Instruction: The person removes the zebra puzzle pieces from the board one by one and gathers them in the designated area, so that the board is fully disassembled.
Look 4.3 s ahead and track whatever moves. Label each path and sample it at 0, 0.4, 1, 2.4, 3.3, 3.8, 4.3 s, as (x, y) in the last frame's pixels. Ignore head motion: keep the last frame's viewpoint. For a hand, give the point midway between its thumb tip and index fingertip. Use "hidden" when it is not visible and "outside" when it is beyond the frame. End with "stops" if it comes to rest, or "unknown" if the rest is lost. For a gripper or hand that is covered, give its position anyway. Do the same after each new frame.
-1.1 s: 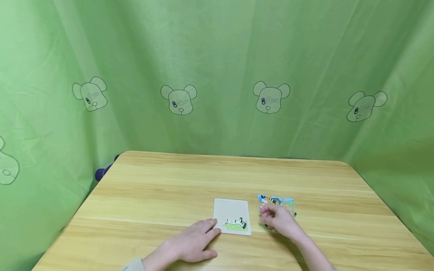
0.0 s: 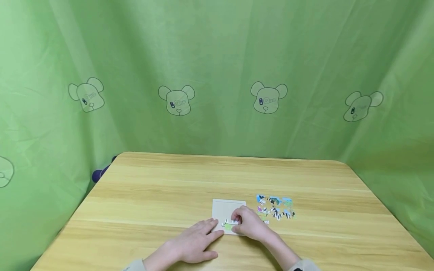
green edge puzzle piece with zebra belly: (230, 225) (230, 225) (264, 216) (278, 225) stops
right hand: (243, 225) (244, 223) (276, 215) (290, 218) (252, 221) (249, 223) (250, 219)

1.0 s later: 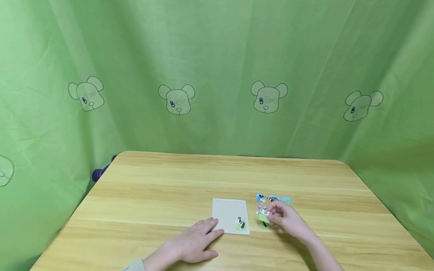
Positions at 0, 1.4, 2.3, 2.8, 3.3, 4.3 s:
green edge puzzle piece with zebra belly: (264, 215) (278, 225) stops
corner puzzle piece with striped zebra leg: (240, 224) (240, 224) (240, 224) (240, 223) (241, 219) (298, 223)
right hand: (276, 214) (290, 217) (252, 220) (249, 222) (250, 218) (305, 216)

